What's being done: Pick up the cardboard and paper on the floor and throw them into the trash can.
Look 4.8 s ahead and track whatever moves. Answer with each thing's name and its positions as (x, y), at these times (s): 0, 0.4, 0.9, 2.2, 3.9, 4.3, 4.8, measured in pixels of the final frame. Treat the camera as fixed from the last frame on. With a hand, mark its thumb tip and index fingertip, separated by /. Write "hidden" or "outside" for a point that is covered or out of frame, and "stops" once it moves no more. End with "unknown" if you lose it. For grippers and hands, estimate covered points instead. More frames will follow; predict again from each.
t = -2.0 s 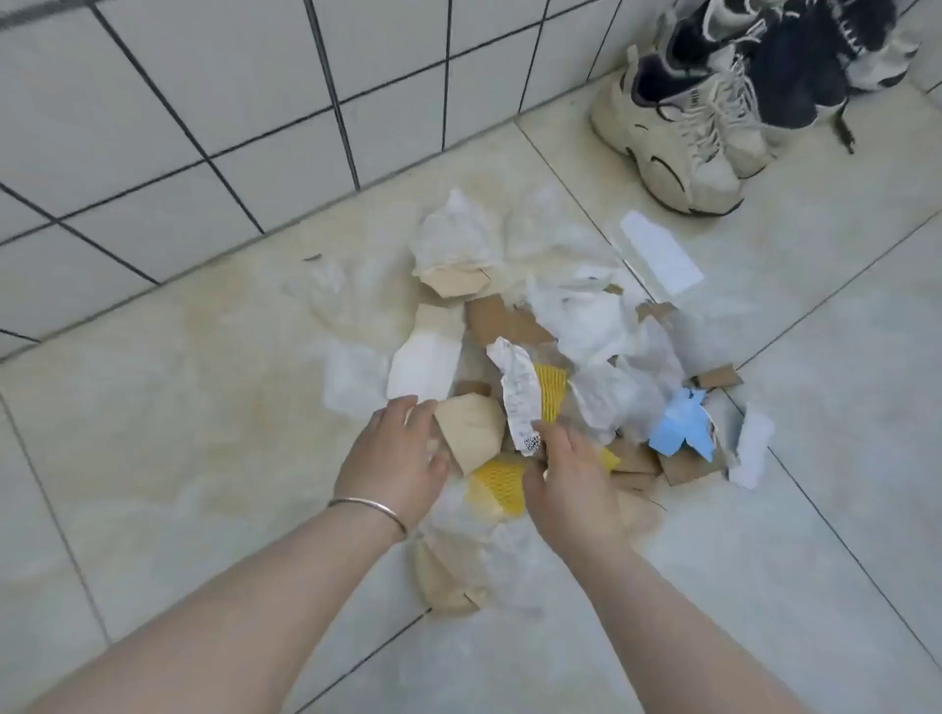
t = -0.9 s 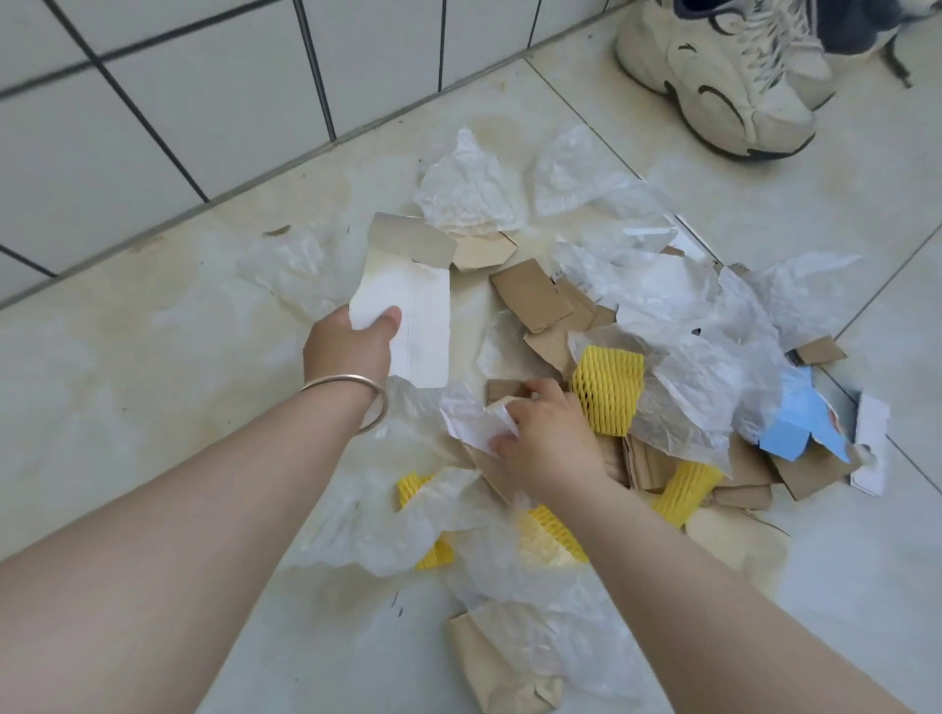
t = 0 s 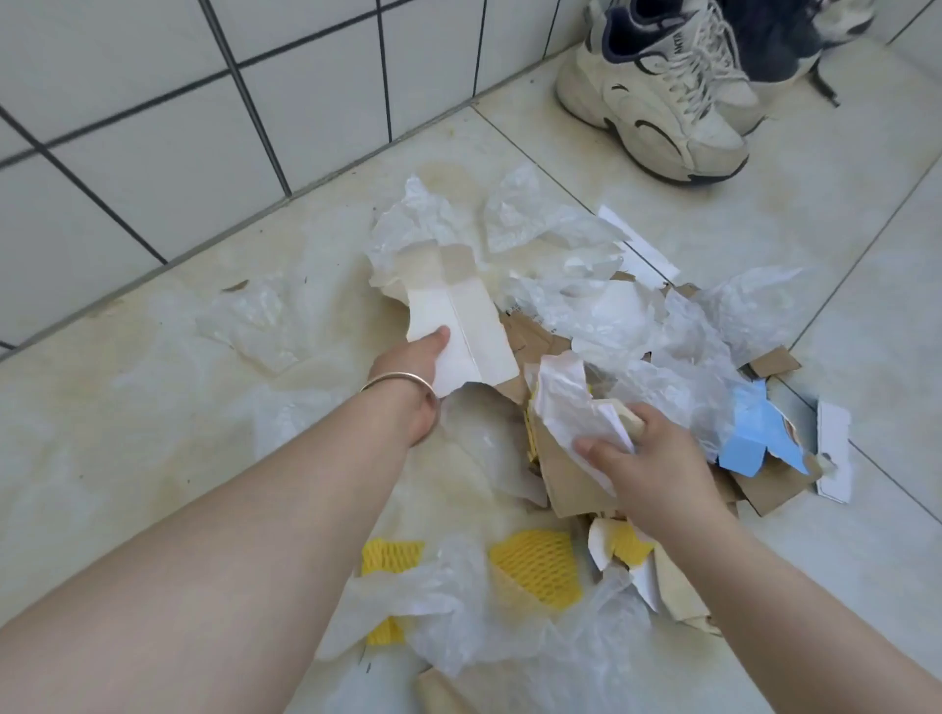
white and blue carton piece: (456, 321) (512, 325) (509, 225) hidden hidden hidden hidden
crumpled white paper with brown paper scraps: (577, 427) (631, 411) (705, 329) hidden hidden hidden hidden
yellow foam fruit net: (562, 418) (562, 418) (521, 364) (453, 465) stops
left hand: (451, 330)/(442, 333) (500, 338)/(488, 344) (485, 254)/(487, 262) unknown
right hand: (575, 431)/(589, 424) (620, 408)/(645, 410) (680, 332)/(694, 309) unknown

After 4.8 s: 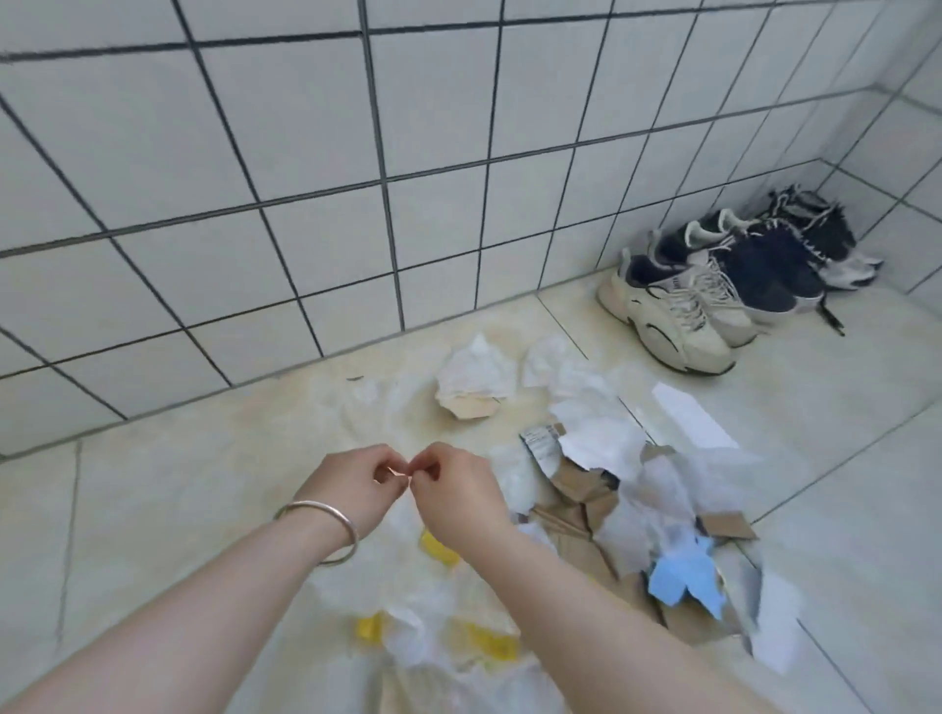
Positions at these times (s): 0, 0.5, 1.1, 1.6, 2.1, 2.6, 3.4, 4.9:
flattened tan paper cup: (471, 405) (471, 405) (464, 391) (479, 385) (510, 400) hidden hidden hidden
cardboard pieces with blue scrap: hidden hidden (636, 452) (651, 439) (679, 401) (627, 425) (540, 428) (544, 429)
long corrugated cardboard strip: hidden hidden hidden hidden (573, 503) (573, 503) (565, 516) (616, 494)
left hand: (401, 472)/(412, 468) (452, 447)/(454, 416) (460, 412)/(473, 381) (464, 391)/(475, 374) (505, 392)/(496, 389) (562, 431)/(592, 424) (529, 426)/(528, 422) (535, 430)/(533, 427)
right hand: (422, 471)/(403, 467) (546, 481)/(533, 457) (551, 487)/(574, 459) (577, 474)/(583, 451) (700, 411)/(700, 422) (642, 457)/(639, 454) (596, 537)/(583, 519) (634, 445)/(624, 445)

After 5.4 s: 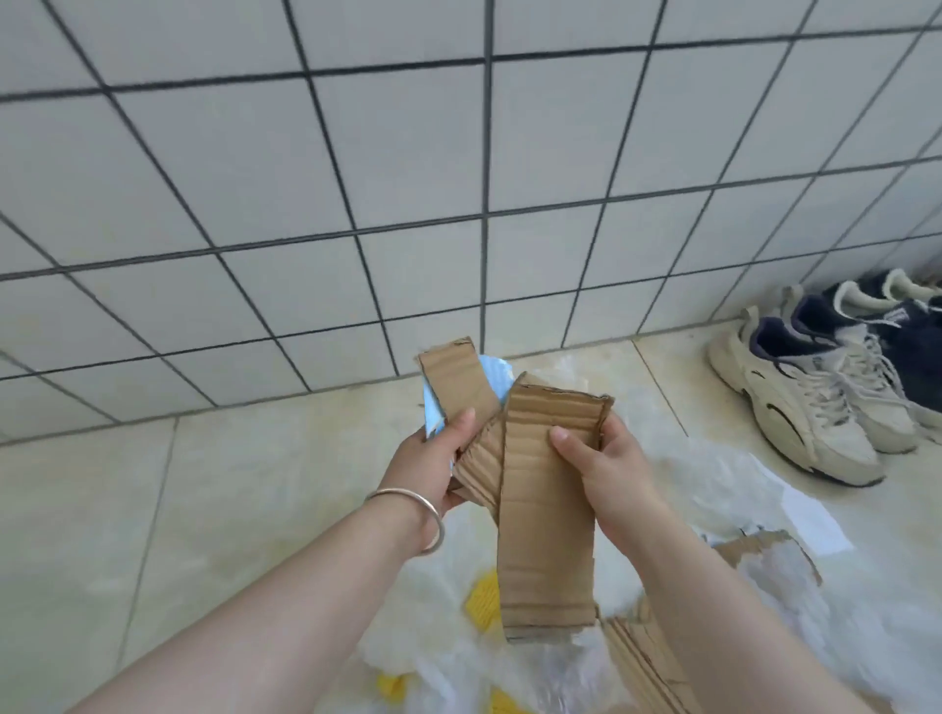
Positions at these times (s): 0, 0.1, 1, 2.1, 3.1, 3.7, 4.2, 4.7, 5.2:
cardboard pieces with blue scrap: (468, 412) (399, 400) outside outside hidden hidden hidden hidden hidden
long corrugated cardboard strip: (549, 508) (492, 496) outside outside hidden hidden hidden hidden hidden
crushed tan paper cup: hidden hidden hidden hidden outside outside (359, 599) outside outside
left hand: (478, 414)/(491, 421) (405, 410)/(413, 410) outside outside (467, 708)/outside outside (347, 570)/(334, 575) (531, 697)/outside outside
right hand: (549, 427)/(556, 409) (484, 407)/(490, 375) outside outside (543, 708)/(521, 711) outside outside outside outside

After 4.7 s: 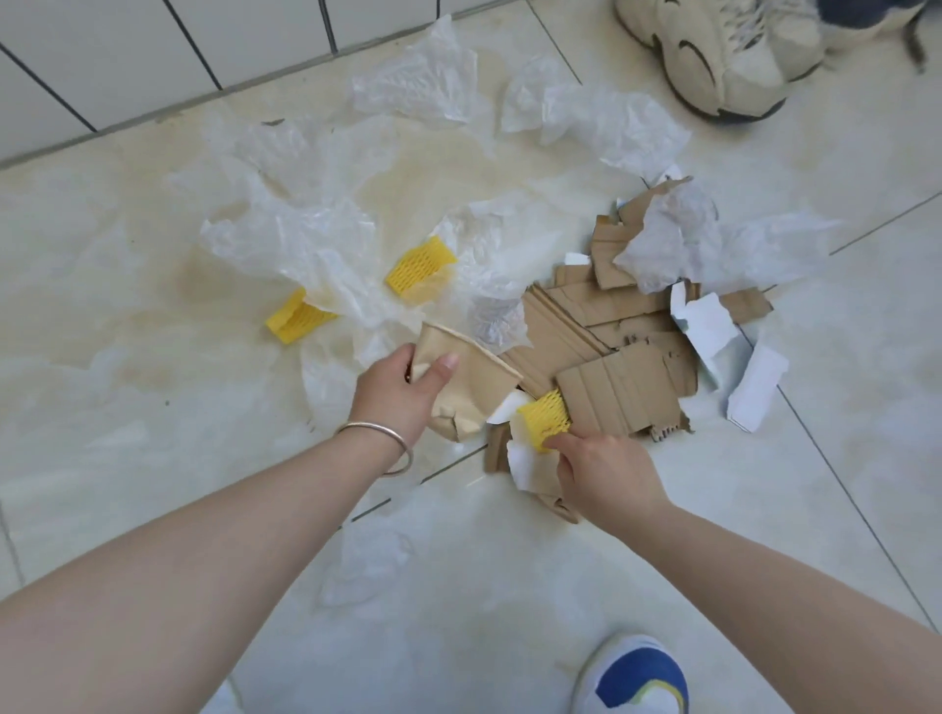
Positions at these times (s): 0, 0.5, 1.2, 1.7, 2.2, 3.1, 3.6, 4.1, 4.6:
crushed tan paper cup: (461, 383) (514, 413) (484, 414) (445, 376) (320, 283) hidden outside outside hidden
crushed tan paper cup with cardboard strip: (562, 498) (574, 465) (547, 455) (524, 411) (432, 302) hidden outside outside hidden
left hand: (451, 352)/(444, 372) (504, 394)/(496, 403) (486, 410)/(469, 409) (448, 375)/(453, 364) (354, 288)/(341, 272) unknown
right hand: (570, 471)/(545, 455) (585, 456)/(590, 426) (555, 447)/(580, 456) (524, 412)/(521, 403) (433, 283)/(439, 308) unknown

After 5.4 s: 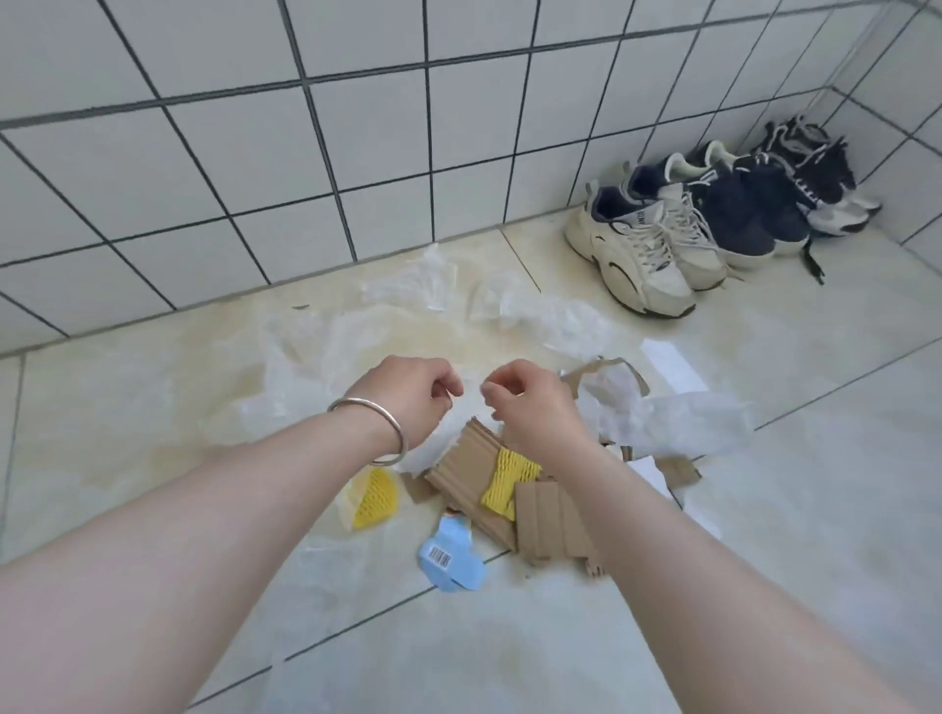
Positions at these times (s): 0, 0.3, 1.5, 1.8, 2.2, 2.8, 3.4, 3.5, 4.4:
torn light blue carton: (450, 555) (450, 555) (433, 498) (438, 494) (448, 483) (441, 490) (438, 440) (441, 438) (177, 335)
rectangular brown cardboard pieces: (552, 518) (552, 518) (567, 520) (573, 511) (596, 463) (549, 463) (570, 439) (567, 438) (261, 341)
yellow foam fruit net: (509, 483) (509, 483) (509, 483) (535, 463) (569, 433) (529, 468) (515, 444) stops
left hand: (443, 392)/(460, 391) (450, 466)/(457, 465) (436, 480)/(437, 478) (442, 476)/(440, 460) (450, 465)/(451, 454) (443, 469)/(437, 466) (438, 423)/(426, 425) (440, 423)/(426, 421) (190, 321)/(189, 315)
right hand: (487, 381)/(485, 384) (581, 488)/(556, 482) (561, 518)/(584, 493) (572, 514)/(577, 504) (615, 484)/(633, 491) (595, 527)/(586, 519) (601, 468)/(622, 495) (597, 467)/(616, 495) (312, 334)/(310, 339)

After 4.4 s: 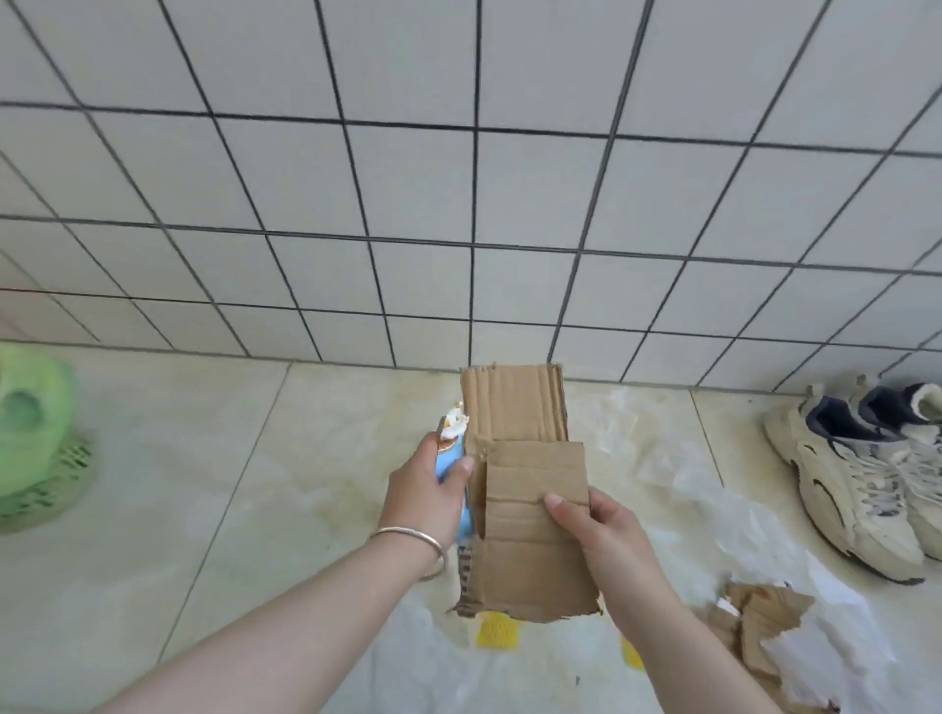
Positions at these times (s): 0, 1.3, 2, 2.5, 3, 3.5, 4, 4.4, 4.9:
rectangular brown cardboard pieces: (527, 508) outside outside hidden hidden hidden hidden hidden hidden
folded brown cardboard scraps: (765, 621) (765, 621) (765, 621) (765, 621) (765, 621) (765, 621) (731, 666) (726, 637) (717, 591)
left hand: (462, 447)/(455, 434) outside outside (493, 499)/(508, 498) (755, 682)/(770, 681) (744, 613)/(735, 590) (751, 650)/(735, 618) (734, 607)/(717, 607) (709, 587)/(706, 586)
right hand: (547, 496)/(540, 496) outside/(6, 390) outside (513, 498)/(505, 500) (781, 687)/(747, 671) outside outside outside outside

